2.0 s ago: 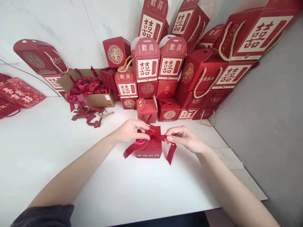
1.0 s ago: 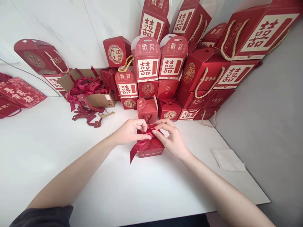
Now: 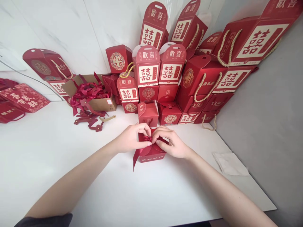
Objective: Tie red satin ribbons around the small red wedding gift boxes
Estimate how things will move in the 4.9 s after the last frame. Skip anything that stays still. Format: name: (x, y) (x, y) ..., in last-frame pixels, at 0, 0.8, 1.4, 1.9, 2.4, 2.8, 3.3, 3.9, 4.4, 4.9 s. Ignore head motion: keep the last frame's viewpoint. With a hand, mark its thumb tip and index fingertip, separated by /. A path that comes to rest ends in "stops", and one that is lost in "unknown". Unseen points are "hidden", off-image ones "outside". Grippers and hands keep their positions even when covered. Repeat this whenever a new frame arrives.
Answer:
red satin ribbon: (148, 141) (160, 150) (156, 146) (153, 147) (152, 146) (153, 146) (153, 147) (157, 146) stops
left hand: (151, 144)/(150, 138) (152, 142)/(153, 148) (152, 144)/(146, 146) (143, 147)/(134, 151) (141, 148)/(144, 150) (137, 143)/(143, 146) (136, 143)/(146, 150) (153, 149)/(157, 150) (153, 151)/(155, 153) (152, 151)/(156, 153)
right hand: (157, 141)/(154, 145) (156, 144)/(152, 143) (156, 144)/(155, 146) (166, 140)/(170, 146) (161, 142)/(163, 143) (160, 148)/(165, 148) (159, 149)/(169, 148) (166, 142)/(160, 142) (162, 146)/(159, 142) (160, 144)/(161, 147)

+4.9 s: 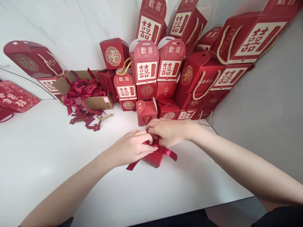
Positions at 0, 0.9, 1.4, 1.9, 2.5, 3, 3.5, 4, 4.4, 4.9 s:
left hand: (153, 150)/(156, 152) (152, 149)/(156, 152) (152, 150)/(157, 152) (152, 150)/(158, 152) (142, 144)/(147, 144) (138, 142)/(149, 150) (140, 141)/(149, 142) (143, 145)/(149, 148) (142, 142)/(144, 144) (144, 147)/(151, 143)
right hand: (160, 143)/(161, 146) (160, 140)/(160, 137) (162, 139)/(159, 140) (162, 142)/(161, 143) (159, 146)/(164, 146) stops

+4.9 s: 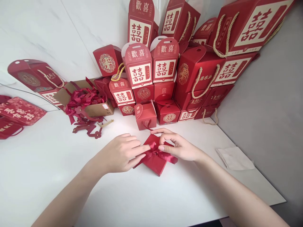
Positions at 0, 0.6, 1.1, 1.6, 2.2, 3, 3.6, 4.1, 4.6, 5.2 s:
small red gift box with petal-fold top: (155, 156) (153, 156) (153, 154) (154, 151) (150, 150) (149, 157) (150, 156) (147, 152) (148, 152) (145, 156)
red satin ribbon: (154, 152) (153, 151) (152, 149) (154, 146) (151, 149) (152, 152) (152, 154) (147, 149) (148, 150) (145, 150)
left hand: (144, 153)/(150, 149) (144, 145)/(139, 150) (148, 138)/(145, 148) (147, 137)/(141, 148) (144, 139)/(134, 150) (153, 156)/(135, 149) (150, 156)/(136, 155) (142, 148)/(137, 147) (150, 148)/(146, 147) (135, 163)/(132, 154)
right hand: (159, 148)/(165, 151) (159, 148)/(164, 153) (160, 143)/(169, 150) (163, 136)/(169, 144) (135, 176)/(130, 164) (161, 142)/(160, 145) (169, 168)/(175, 174) (167, 166)/(175, 173) (163, 170)/(165, 176) (151, 140)/(151, 137)

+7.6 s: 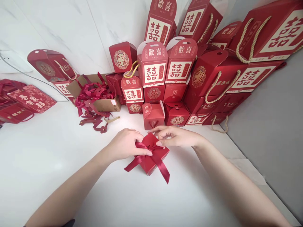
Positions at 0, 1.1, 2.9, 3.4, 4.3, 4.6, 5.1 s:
small red gift box with petal-fold top: (152, 154) (151, 154) (18, 120) stops
red satin ribbon: (151, 150) (150, 149) outside stops
small red gift box with red cord handles: (154, 115) (154, 115) (154, 115) (153, 116) (156, 157) (161, 161) (158, 144)
left hand: (153, 155)/(132, 146) (141, 157)/(129, 144) unknown
right hand: (158, 145)/(163, 150) (160, 146)/(167, 150) (169, 165)/(173, 172) (165, 159)/(170, 164) (166, 168)/(156, 153) (170, 170)/(164, 159) (171, 151)/(164, 141)

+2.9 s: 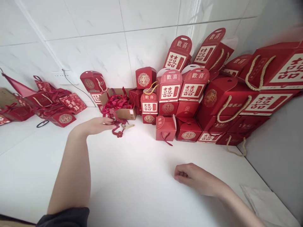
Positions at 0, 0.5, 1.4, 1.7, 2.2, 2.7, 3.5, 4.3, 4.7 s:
small red gift box with red cord handles: (166, 129) (167, 126) (168, 163) (172, 168) (171, 152) (171, 152) (165, 152) stops
right hand: (179, 176)/(183, 184) (175, 169)/(180, 176) (176, 175)/(167, 161) (180, 178)/(175, 167) (182, 161)/(176, 151) (178, 156)/(174, 146) (181, 156)/(177, 147) stops

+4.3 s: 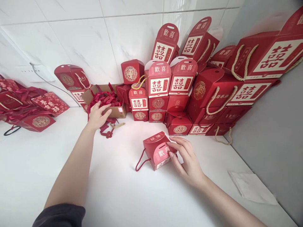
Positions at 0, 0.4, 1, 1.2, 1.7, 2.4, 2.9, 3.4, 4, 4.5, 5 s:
small red gift box with red cord handles: (157, 151) (157, 150) (158, 151) (162, 154) (162, 154) (162, 154) (162, 154) (162, 154) (162, 154) (158, 145) (157, 145)
red satin ribbon: hidden hidden (118, 112) (140, 133) (157, 132) (174, 124) (199, 160) (182, 183) (177, 181) (178, 171) (177, 171)
right hand: (172, 153)/(168, 144) (172, 154)/(168, 144) (176, 150)/(171, 142) (169, 134)/(164, 122) (163, 124)/(160, 125) (175, 110)/(169, 117) (218, 90)/(212, 96) unknown

